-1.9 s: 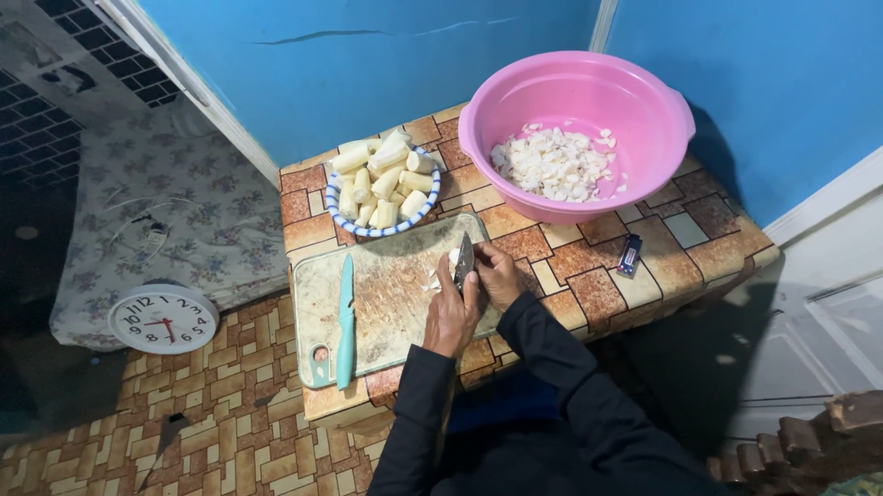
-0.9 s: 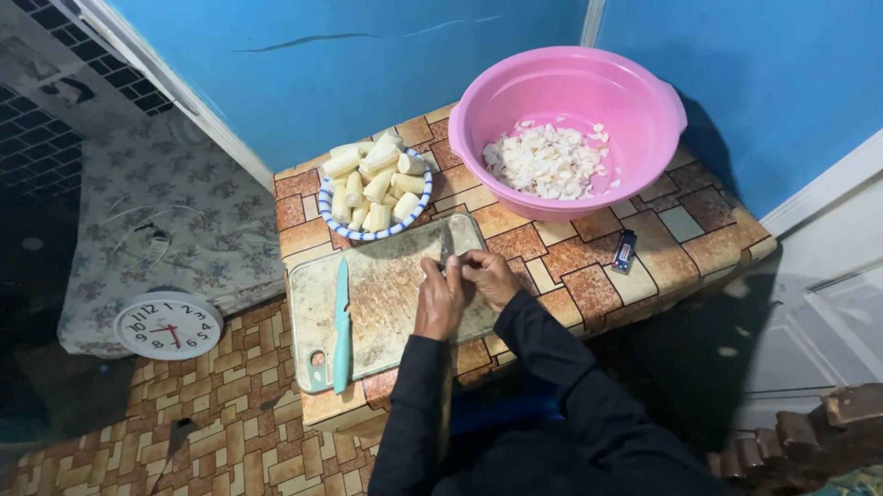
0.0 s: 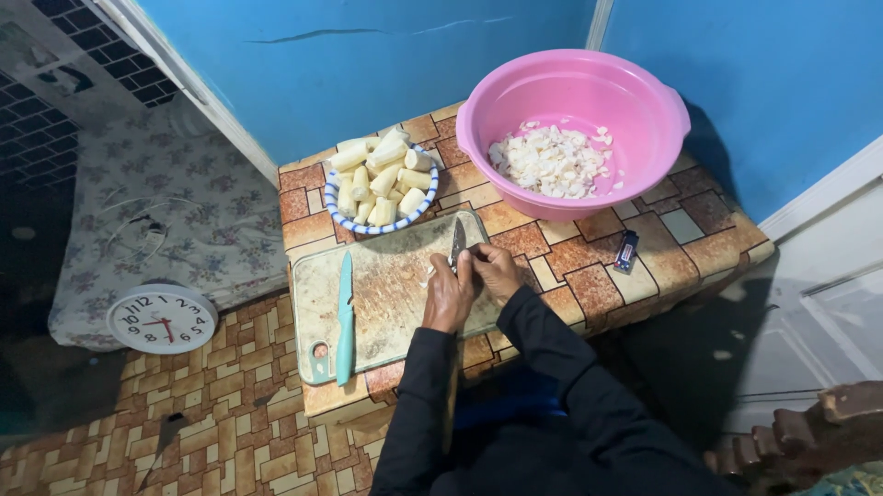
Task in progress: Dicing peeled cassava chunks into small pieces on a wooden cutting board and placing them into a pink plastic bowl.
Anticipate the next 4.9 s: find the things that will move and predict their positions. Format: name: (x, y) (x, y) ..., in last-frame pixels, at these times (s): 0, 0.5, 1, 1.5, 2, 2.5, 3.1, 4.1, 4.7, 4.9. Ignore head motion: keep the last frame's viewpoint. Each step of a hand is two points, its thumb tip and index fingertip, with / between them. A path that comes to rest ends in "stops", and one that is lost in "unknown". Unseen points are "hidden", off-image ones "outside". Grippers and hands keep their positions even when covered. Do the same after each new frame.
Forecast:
large knife with wooden handle: (455, 280) (459, 282) (456, 278) (451, 292) (453, 301) (457, 289) stops
left hand: (468, 251)/(455, 265) (466, 259)/(449, 249) (472, 253)/(457, 265) (447, 245)/(449, 265) (455, 255)/(452, 252) (473, 271)/(450, 253) (471, 264)/(451, 272) (463, 254)/(453, 271) (465, 262)/(449, 253) (468, 265)/(454, 267)

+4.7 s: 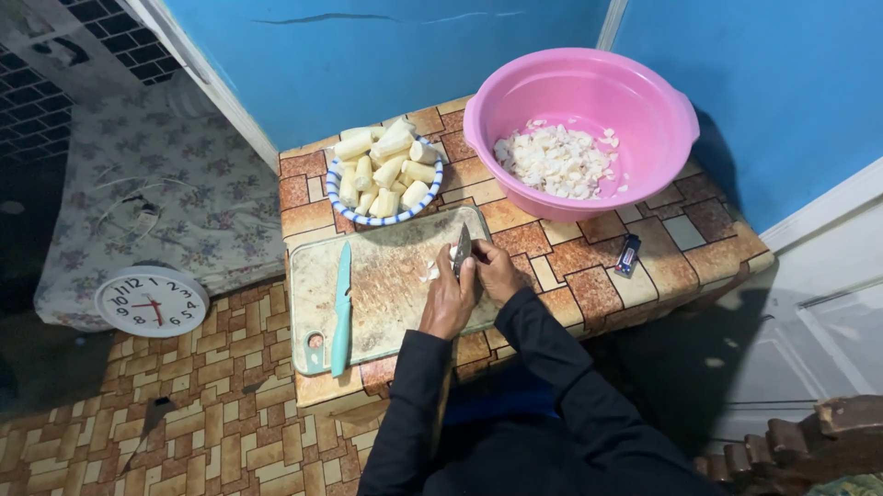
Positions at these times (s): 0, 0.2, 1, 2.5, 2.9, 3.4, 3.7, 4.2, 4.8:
large knife with wooden handle: (458, 284) (456, 282) (458, 284) (449, 286) (455, 292) (464, 284) (467, 288) (460, 311) (454, 300)
left hand: (471, 258)/(453, 247) (472, 260)/(457, 261) (469, 254)/(456, 248) (455, 248)/(454, 268) (448, 244)/(456, 257) (478, 262)/(462, 260) (472, 259)/(460, 256) (473, 276)/(447, 247) (468, 316)/(448, 283)
right hand: (458, 251)/(454, 246) (457, 254)/(456, 255) (463, 252)/(459, 241) (462, 258)/(463, 249) (470, 248)/(469, 239) (485, 241)/(478, 239) (483, 241)/(486, 235) (486, 241)/(486, 235) (478, 233)/(480, 228)

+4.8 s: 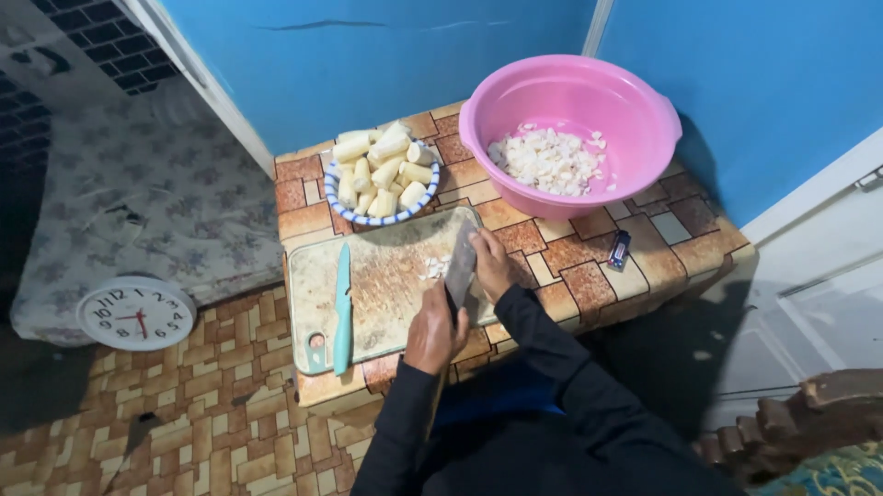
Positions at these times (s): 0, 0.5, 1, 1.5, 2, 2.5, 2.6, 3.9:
large knife with wooden handle: (453, 296) (414, 322) stops
small peeled cassava chunk: hidden (424, 289) (413, 307) (414, 309) stops
handful of diced cassava: (436, 267) (436, 267) (436, 267) (433, 268) (447, 277) (458, 239) (488, 188) hidden
left hand: (466, 312)/(446, 281) (409, 285)/(431, 291) (407, 286)/(418, 281) (410, 286)/(423, 283) (411, 288)/(422, 282) stops
right hand: (473, 232)/(474, 228) (421, 297)/(410, 267) (470, 311)/(470, 260) (424, 282)/(424, 251) (442, 283)/(442, 281) (448, 243)/(447, 234) (474, 188)/(472, 180) (434, 269)/(450, 259)

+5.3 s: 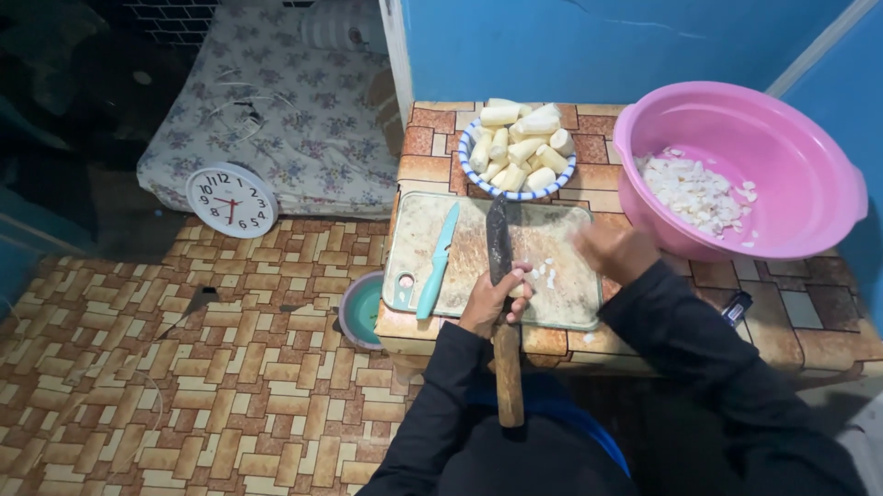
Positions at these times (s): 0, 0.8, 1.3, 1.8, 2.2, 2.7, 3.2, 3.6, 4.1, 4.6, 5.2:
large knife with wooden handle: (504, 296) (501, 294) (499, 292) (498, 293) (498, 294) (499, 292) (500, 293) (500, 294) (499, 293) (508, 285) (515, 281)
small peeled cassava chunk: (517, 289) (515, 288) (513, 287) (513, 287) (512, 289) (512, 288) (511, 289) (512, 290) (514, 284) (530, 279) (555, 250)
few small cassava bits: (545, 273) (541, 271) (549, 276) (568, 271) (695, 189) hidden hidden hidden hidden hidden hidden
left hand: (522, 268)/(529, 265) (520, 269)/(528, 265) (516, 268)/(524, 264) (516, 268)/(523, 264) (517, 268)/(524, 266) (516, 269)/(524, 264) (517, 269)/(525, 266) (517, 269)/(525, 266) (517, 264)/(525, 262) (533, 265)/(531, 259) (525, 255)/(531, 244)
right hand: (573, 238)/(592, 247) (547, 280)/(546, 261) (542, 288)/(536, 281) (556, 274)/(558, 270) (694, 191)/(684, 189) (573, 266)/(576, 262) (550, 291)/(552, 284) (551, 300)/(551, 292) (708, 185)/(706, 178) (536, 288)/(543, 258) (562, 251)/(560, 240)

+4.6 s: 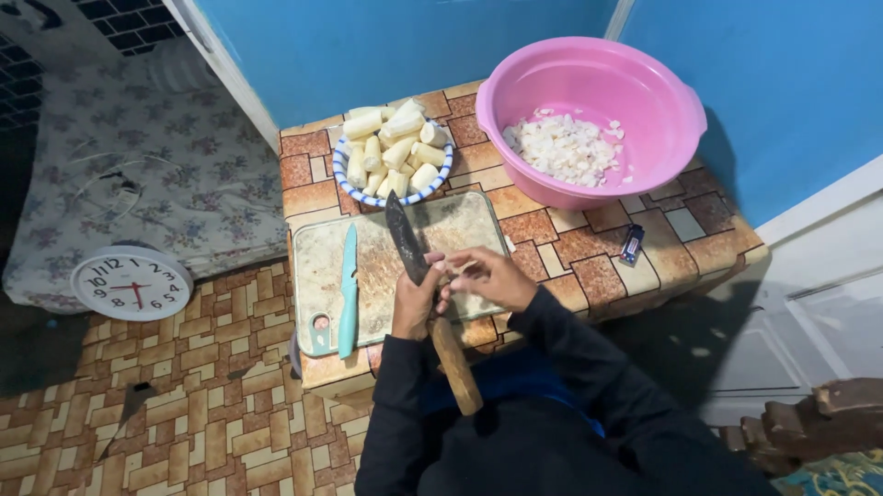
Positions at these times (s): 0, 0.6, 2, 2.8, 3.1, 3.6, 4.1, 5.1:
large knife with wooden handle: (426, 291) (431, 285) (458, 268) (457, 271) (456, 272) (450, 280) (473, 269) (468, 269)
small peeled cassava chunk: (444, 278) (461, 241) (474, 247) (470, 247) (468, 247) (465, 243) hidden hidden
left hand: (442, 265)/(440, 257) (431, 257)/(436, 243) (476, 244)/(458, 253) (472, 243)/(461, 257) (466, 236)/(457, 255) (453, 225)/(454, 245) (488, 255)/(466, 230) (489, 251)/(469, 249)
right hand: (452, 286)/(450, 254) (467, 241)/(464, 230) (463, 246)/(464, 242) (461, 245)/(461, 242) (461, 247)/(461, 243) (466, 241)/(463, 232) (466, 247)/(468, 227) (469, 244)/(470, 241)

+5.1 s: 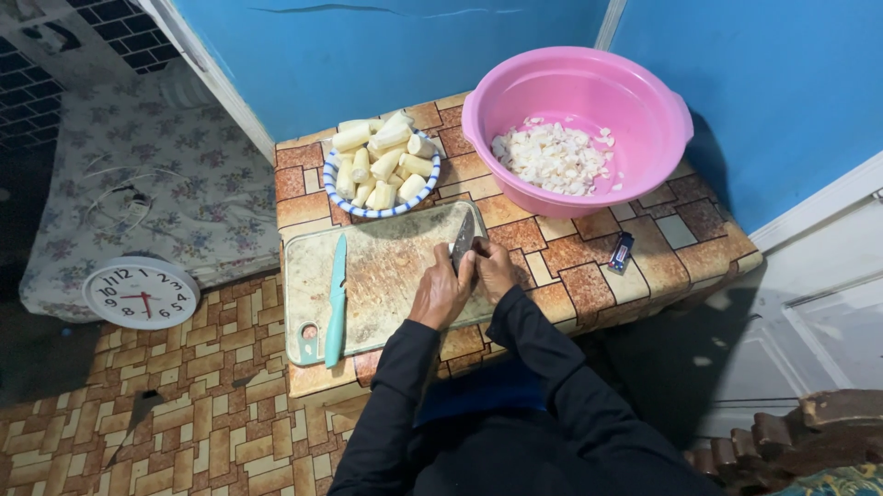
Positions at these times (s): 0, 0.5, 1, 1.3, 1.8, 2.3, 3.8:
left hand: (475, 258)/(457, 256) (474, 255)/(458, 247) (477, 250)/(455, 259) (460, 237)/(446, 252) (469, 255)/(453, 263) stops

